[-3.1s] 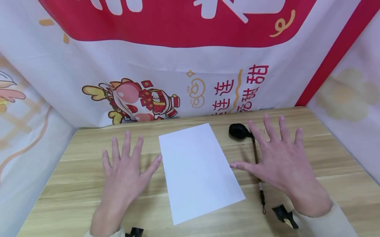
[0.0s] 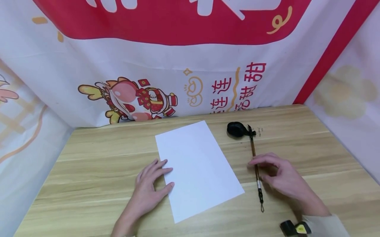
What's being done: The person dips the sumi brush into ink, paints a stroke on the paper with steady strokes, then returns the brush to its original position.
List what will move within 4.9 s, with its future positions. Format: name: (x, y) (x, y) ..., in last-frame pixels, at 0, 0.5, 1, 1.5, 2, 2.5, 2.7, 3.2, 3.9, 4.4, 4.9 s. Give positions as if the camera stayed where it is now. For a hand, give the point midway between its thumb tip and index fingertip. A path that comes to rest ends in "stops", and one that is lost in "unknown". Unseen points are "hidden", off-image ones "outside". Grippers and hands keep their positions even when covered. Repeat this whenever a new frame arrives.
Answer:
sumi brush with brown handle: (256, 165) (254, 165) (254, 165) (253, 163) (252, 164) (252, 164) (252, 164) (253, 161) (257, 158) (255, 155) (253, 138)
right hand: (252, 170) (249, 172) (249, 173) (248, 173) (248, 174) (249, 176) (249, 175) (250, 174) (258, 168) (258, 165) (253, 141)

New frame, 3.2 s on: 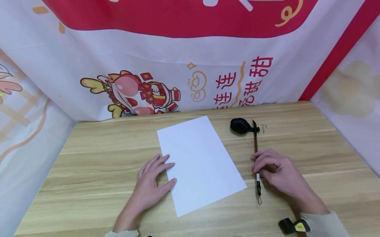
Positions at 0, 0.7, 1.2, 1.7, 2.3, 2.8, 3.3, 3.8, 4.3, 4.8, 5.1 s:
sumi brush with brown handle: (257, 159) (261, 156) (259, 152) (258, 135) (259, 107) (259, 101) (258, 100) stops
right hand: (253, 171) (262, 166) (262, 162) (258, 138) (258, 99) (257, 88) (258, 87) (256, 87) stops

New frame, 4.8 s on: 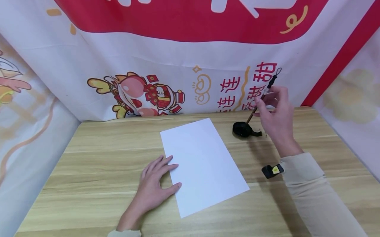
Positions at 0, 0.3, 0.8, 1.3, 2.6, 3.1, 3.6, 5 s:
sumi brush with brown handle: (259, 104) (260, 104) (265, 103) (259, 104) (268, 103) (267, 105) (269, 103) (277, 103)
right hand: (258, 94) (258, 93) (266, 91) (260, 93) (271, 90) (269, 92) (271, 91) (283, 88)

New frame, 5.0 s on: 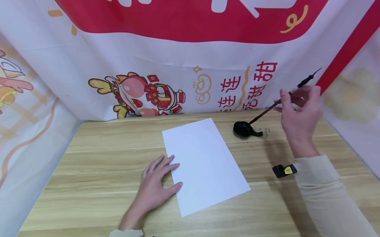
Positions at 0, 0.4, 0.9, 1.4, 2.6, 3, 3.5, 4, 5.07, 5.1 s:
sumi brush with brown handle: (278, 102) (271, 105) (273, 104) (277, 102) (270, 103) stops
right hand: (283, 87) (275, 92) (277, 90) (282, 87) (274, 91) (273, 91) (276, 88) (272, 92) stops

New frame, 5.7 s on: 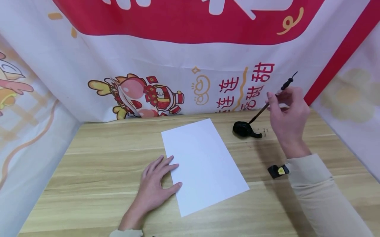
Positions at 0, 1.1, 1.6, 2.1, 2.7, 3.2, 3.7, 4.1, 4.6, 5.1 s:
sumi brush with brown handle: (268, 103) (265, 105) (266, 105) (268, 104) (267, 103) (269, 104) (268, 104) (259, 99) (216, 114) (192, 124)
right hand: (271, 91) (267, 93) (268, 92) (269, 92) (268, 91) (270, 91) (269, 91) (263, 85) (219, 102) (194, 112)

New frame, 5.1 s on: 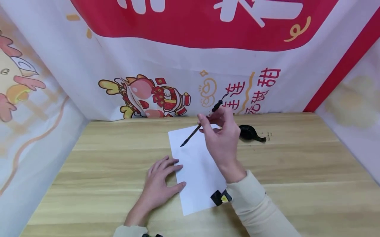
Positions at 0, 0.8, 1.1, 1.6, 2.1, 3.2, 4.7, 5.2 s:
sumi brush with brown handle: (200, 125) (192, 130) (192, 131) stops
right hand: (202, 114) (192, 120) (192, 120) (193, 122) stops

